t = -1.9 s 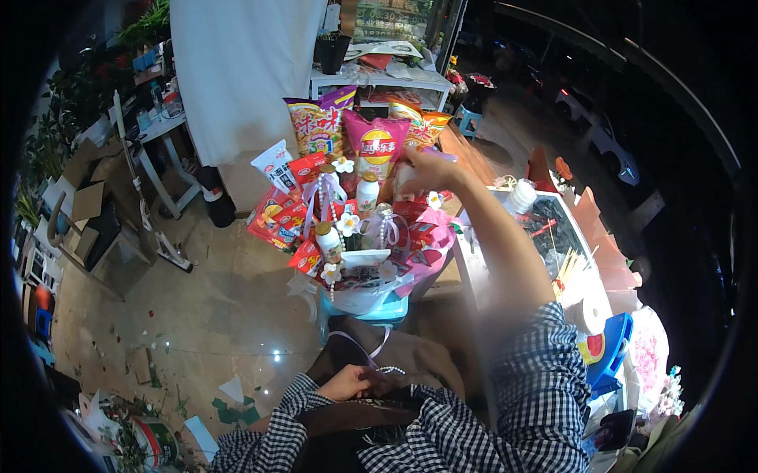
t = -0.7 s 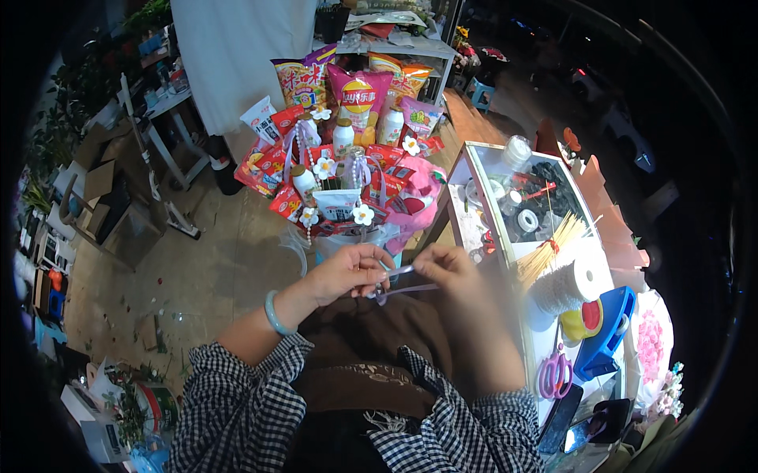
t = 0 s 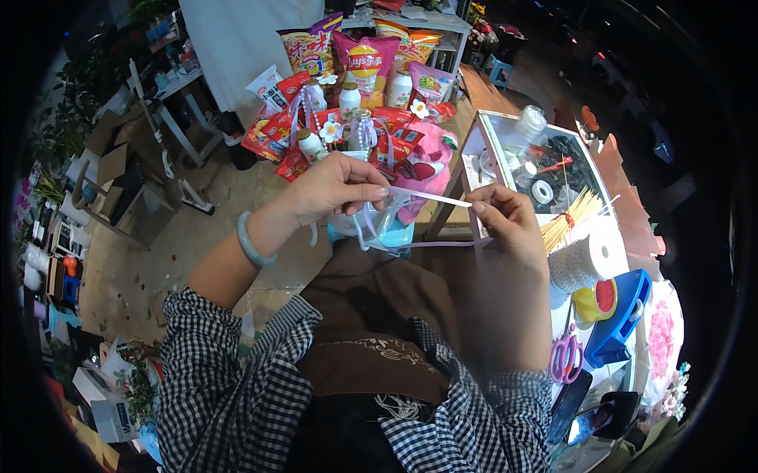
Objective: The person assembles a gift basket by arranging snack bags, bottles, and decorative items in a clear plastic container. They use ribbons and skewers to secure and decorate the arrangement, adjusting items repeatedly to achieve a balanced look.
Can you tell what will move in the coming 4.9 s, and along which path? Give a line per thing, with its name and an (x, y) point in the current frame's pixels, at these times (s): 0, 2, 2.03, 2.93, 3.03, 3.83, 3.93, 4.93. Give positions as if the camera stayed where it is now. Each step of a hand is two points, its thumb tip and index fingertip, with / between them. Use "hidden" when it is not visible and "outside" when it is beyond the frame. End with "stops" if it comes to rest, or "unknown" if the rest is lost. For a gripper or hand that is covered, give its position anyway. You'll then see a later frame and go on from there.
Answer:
lilac ribbon with pearl strand: (417, 196) (405, 85) (406, 85) (368, 80) (371, 79) (372, 86) (378, 95) (400, 95)
left hand: (383, 191)/(388, 193) (393, 87)/(391, 88) (394, 89)/(390, 89) (370, 73)/(370, 78) (369, 73)/(370, 77) (376, 82)/(381, 80) (383, 84)/(386, 85) (399, 93)/(399, 90)
right hand: (477, 205)/(472, 202) (416, 88)/(417, 90) (416, 88)/(417, 91) (386, 83)/(387, 83) (384, 89)/(387, 85) (378, 87)/(395, 85) (382, 98)/(390, 89) (398, 101)/(399, 102)

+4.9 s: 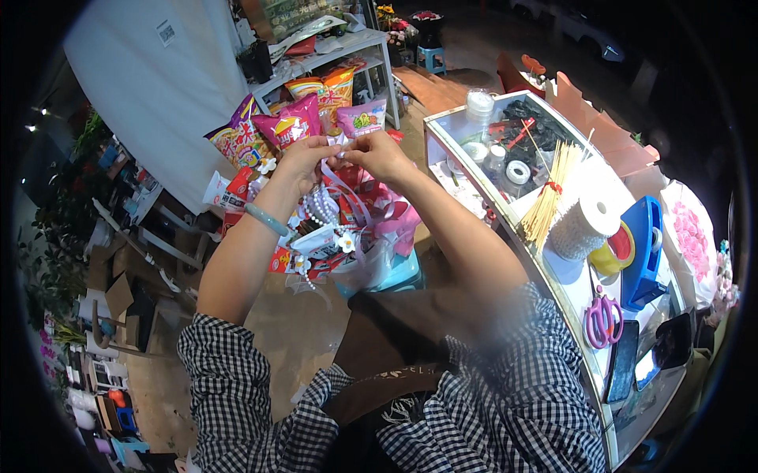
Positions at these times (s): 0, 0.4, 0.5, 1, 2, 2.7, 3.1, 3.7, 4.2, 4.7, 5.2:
lilac ribbon with pearl strand: (340, 148) (314, 148) (310, 147) (312, 141) (310, 144) (348, 143) (312, 137) (319, 138) (321, 145) (342, 147) (339, 136)
left hand: (338, 146)/(338, 143) (312, 144)/(317, 136) (306, 141)/(309, 134) (302, 135)/(308, 135) (308, 137)/(306, 141) (312, 140)/(307, 147) (312, 139)/(307, 147) (318, 140)/(313, 147) (323, 143)/(324, 147) (337, 146)/(339, 153) (322, 147)/(320, 144)
right hand: (340, 156)/(342, 154) (321, 162)/(323, 156) (325, 149)/(324, 144) (321, 134)/(322, 133) (328, 132)/(325, 131) (409, 133)/(412, 130) (323, 133)/(328, 128) (333, 133)/(328, 128) (325, 160)/(337, 154) (357, 136)/(355, 132) (361, 126)/(360, 123)

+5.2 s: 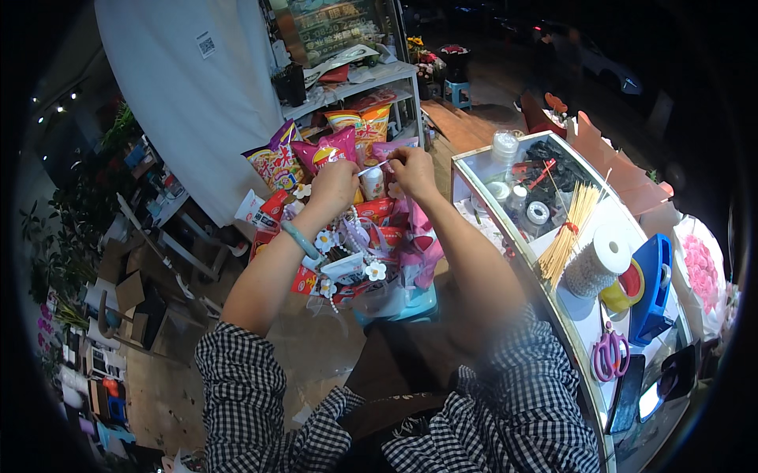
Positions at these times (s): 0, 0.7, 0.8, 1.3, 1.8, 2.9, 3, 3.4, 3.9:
lilac ribbon with pearl strand: (372, 169) (361, 169) (357, 175) (349, 154) (376, 153) (387, 170) (387, 171) (386, 169) (396, 158)
left hand: (356, 177)/(354, 175) (330, 157)/(335, 156) (324, 149)/(335, 142) (332, 116)/(352, 92) (363, 143)/(370, 136) (369, 183)/(363, 183) (370, 183)/(367, 184) (373, 177)/(371, 180) (392, 162)/(393, 162)
right hand: (393, 161)/(392, 158) (396, 158)/(397, 148) (393, 147)/(390, 139) (368, 133)/(361, 136) (398, 157)/(397, 164) (415, 178)/(416, 179) (406, 175)/(406, 172) (402, 172)/(398, 166) (410, 165)/(406, 161)

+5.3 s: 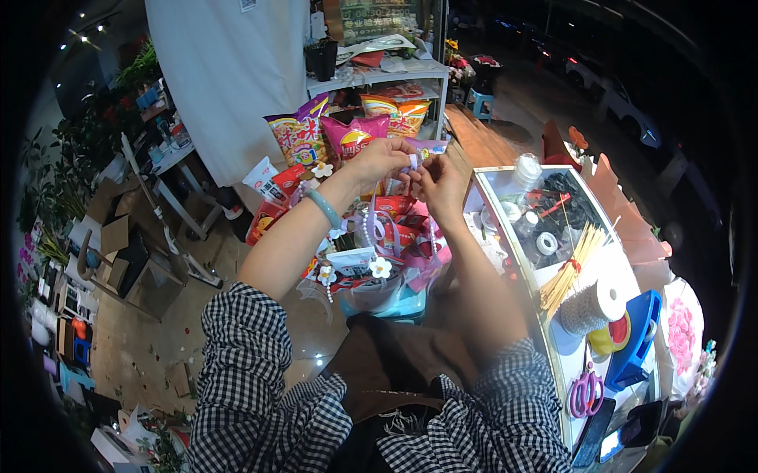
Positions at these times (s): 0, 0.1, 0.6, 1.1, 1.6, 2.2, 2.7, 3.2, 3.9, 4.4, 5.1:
left hand: (413, 159)/(417, 155) (411, 160)/(416, 157) (408, 169)/(408, 165) (389, 176)/(396, 166) (381, 172)/(379, 168) (390, 177)/(387, 161) (396, 179)/(392, 172) (382, 176)/(380, 174) (372, 171)/(372, 169) (384, 161)/(383, 150) (392, 174)/(386, 163)
right hand: (420, 170)/(423, 167) (424, 164)/(425, 161) (415, 175)/(412, 171) (427, 169)/(425, 171) (440, 158)/(440, 164) (427, 161)/(429, 151) (419, 165)/(421, 168) (427, 165)/(434, 170) (428, 162)/(436, 170) (430, 168)/(442, 155) (412, 219)/(411, 210)

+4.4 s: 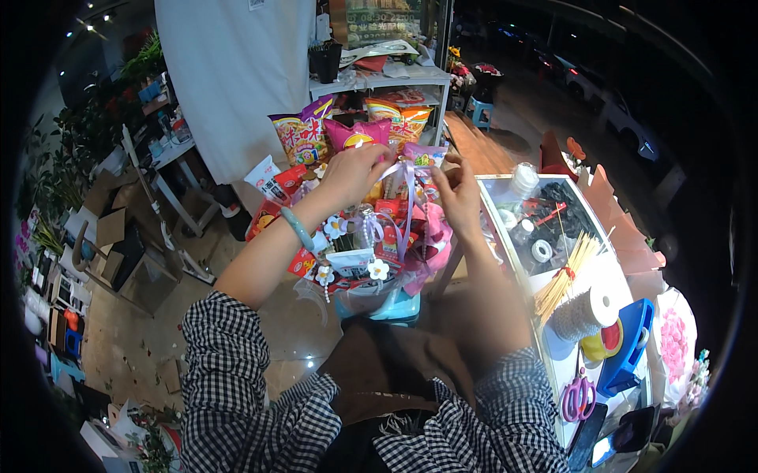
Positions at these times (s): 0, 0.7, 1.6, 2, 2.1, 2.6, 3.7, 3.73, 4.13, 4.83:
lilac ribbon with pearl strand: (407, 168) (407, 175) (408, 171) (404, 167) (407, 174) (411, 203) (408, 193) (408, 190) (410, 158) (400, 159)
left hand: (386, 165)/(385, 154) (392, 178)/(387, 167) (383, 169)/(391, 146) (404, 221)/(429, 192) (413, 266)/(435, 241) (412, 185)/(416, 181) (386, 187)/(407, 188) (383, 185)/(404, 186) (292, 176)/(294, 164) (322, 187)/(323, 180)
right hand: (430, 173)/(443, 161) (410, 223)/(411, 214) (415, 234)/(417, 228) (431, 226)/(435, 219) (432, 225)/(436, 217) (427, 220)/(426, 207) (484, 227)/(484, 219) (485, 226)/(484, 218) (443, 169)/(439, 158) (408, 160)/(406, 152)

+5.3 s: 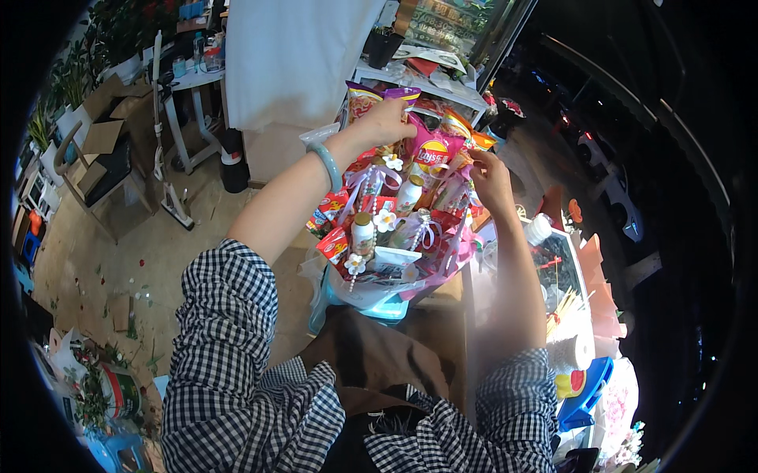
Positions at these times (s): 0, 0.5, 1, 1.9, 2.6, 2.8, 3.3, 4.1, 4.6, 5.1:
lilac ribbon with pearl strand: (463, 162) (463, 188) stops
pink Lay's chip bag: (432, 148) (423, 148) (424, 149) (432, 131) (416, 123) (403, 128) stops
left hand: (417, 137)/(406, 108) (412, 161)/(409, 129) (394, 139)/(388, 106) (424, 152)/(425, 135) (420, 146)/(423, 138) (429, 138)/(433, 111) (274, 304)/(275, 301) (367, 294)/(362, 266) (377, 302)/(370, 270) (430, 300)/(445, 285)
right hand: (470, 168)/(470, 154) (431, 146)/(433, 136) (508, 198)/(508, 181) (413, 425)/(416, 420) (416, 417)/(418, 412) (415, 416)/(419, 412) (414, 404)/(416, 414) (416, 407)/(417, 418) stops

